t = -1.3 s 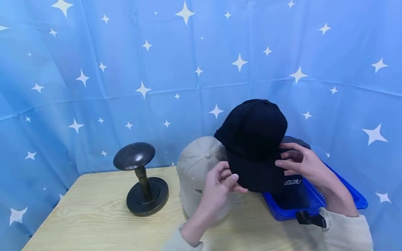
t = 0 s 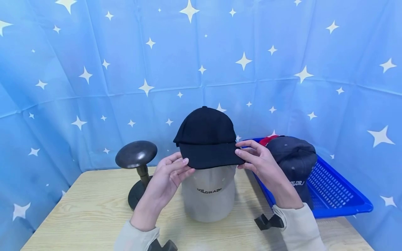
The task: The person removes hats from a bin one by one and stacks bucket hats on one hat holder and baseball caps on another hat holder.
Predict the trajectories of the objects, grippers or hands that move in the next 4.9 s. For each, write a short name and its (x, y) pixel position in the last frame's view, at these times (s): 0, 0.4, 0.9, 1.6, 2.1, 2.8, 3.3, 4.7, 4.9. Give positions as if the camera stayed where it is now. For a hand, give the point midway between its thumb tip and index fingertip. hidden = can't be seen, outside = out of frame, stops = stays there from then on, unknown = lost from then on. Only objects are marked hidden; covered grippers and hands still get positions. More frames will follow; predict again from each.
black baseball cap: (207, 138) (208, 143) (209, 148) (209, 156) (209, 161) (209, 165) (209, 169) (208, 178) (209, 178)
left hand: (192, 159) (190, 161) (191, 163) (188, 170) (188, 171) (187, 173) (187, 177) (189, 187) (189, 187)
right hand: (242, 149) (240, 154) (241, 159) (242, 170) (240, 174) (238, 173) (241, 176) (238, 191) (237, 191)

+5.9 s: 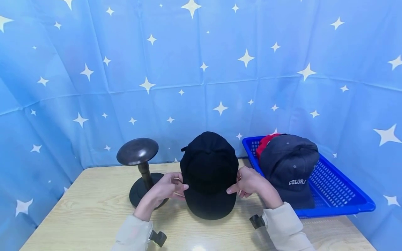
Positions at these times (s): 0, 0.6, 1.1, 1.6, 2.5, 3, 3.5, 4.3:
navy COLORADO baseball cap: (290, 167) (290, 167) (290, 167) (290, 167) (287, 170) (287, 171) (288, 170) (298, 158)
left hand: (190, 186) (190, 184) (193, 184) (218, 193) (268, 192) (273, 187) stops
right hand: (238, 190) (237, 189) (248, 172) (279, 158) (307, 153) (308, 152) (308, 149) (325, 127)

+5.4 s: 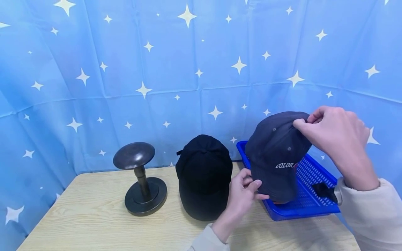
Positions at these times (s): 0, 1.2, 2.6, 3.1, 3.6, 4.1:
navy COLORADO baseball cap: (278, 155) (252, 139) (205, 143) (205, 151) (205, 154) (205, 159)
left hand: (266, 180) (244, 167) (187, 163) (186, 166) stops
right hand: (310, 123) (278, 151) (236, 156) (235, 156) (234, 162) (232, 167)

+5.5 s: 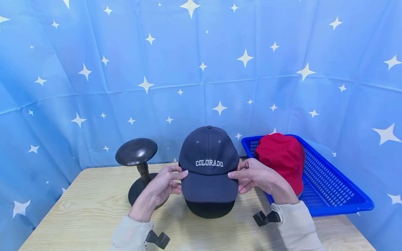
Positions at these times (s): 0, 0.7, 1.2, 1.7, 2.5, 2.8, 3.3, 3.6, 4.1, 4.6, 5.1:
navy COLORADO baseball cap: (209, 164) (209, 173) stops
left hand: (190, 173) (191, 180) (190, 181) (191, 185) (191, 186) (191, 187) (191, 186) (191, 186) (191, 189) (204, 194) (226, 202)
right hand: (240, 176) (240, 181) (237, 186) (237, 188) (237, 189) (237, 189) (237, 189) (237, 188) (237, 189) (242, 173) (269, 149)

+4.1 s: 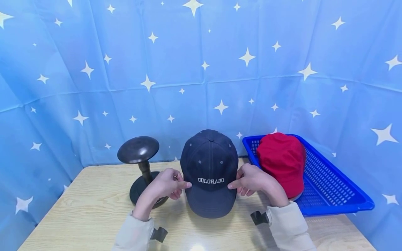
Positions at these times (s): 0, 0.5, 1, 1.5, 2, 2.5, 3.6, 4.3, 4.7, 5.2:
red bucket hat: (283, 162) (283, 162) (283, 162) (283, 162) (280, 164) (280, 164) (286, 162) (290, 151) (281, 160) (278, 165)
left hand: (192, 187) (206, 193) (227, 200) (262, 198) (273, 190) (277, 191) (278, 192) (273, 182) (263, 181) (260, 186)
right hand: (238, 187) (243, 172) (270, 149) (280, 138) (286, 139) (287, 136) (304, 123) (308, 107) (294, 117) (303, 122)

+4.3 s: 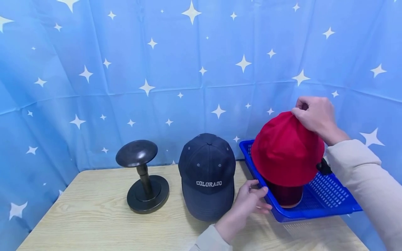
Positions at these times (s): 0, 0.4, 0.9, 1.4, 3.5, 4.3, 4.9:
red bucket hat: (287, 150) (279, 157) (275, 165) (277, 165) (257, 156) (184, 151) (141, 149)
left hand: (269, 183) (260, 183) (257, 188) (258, 187) (226, 169) (149, 157) (106, 151)
right hand: (302, 111) (289, 121) (298, 125) (299, 146) unknown

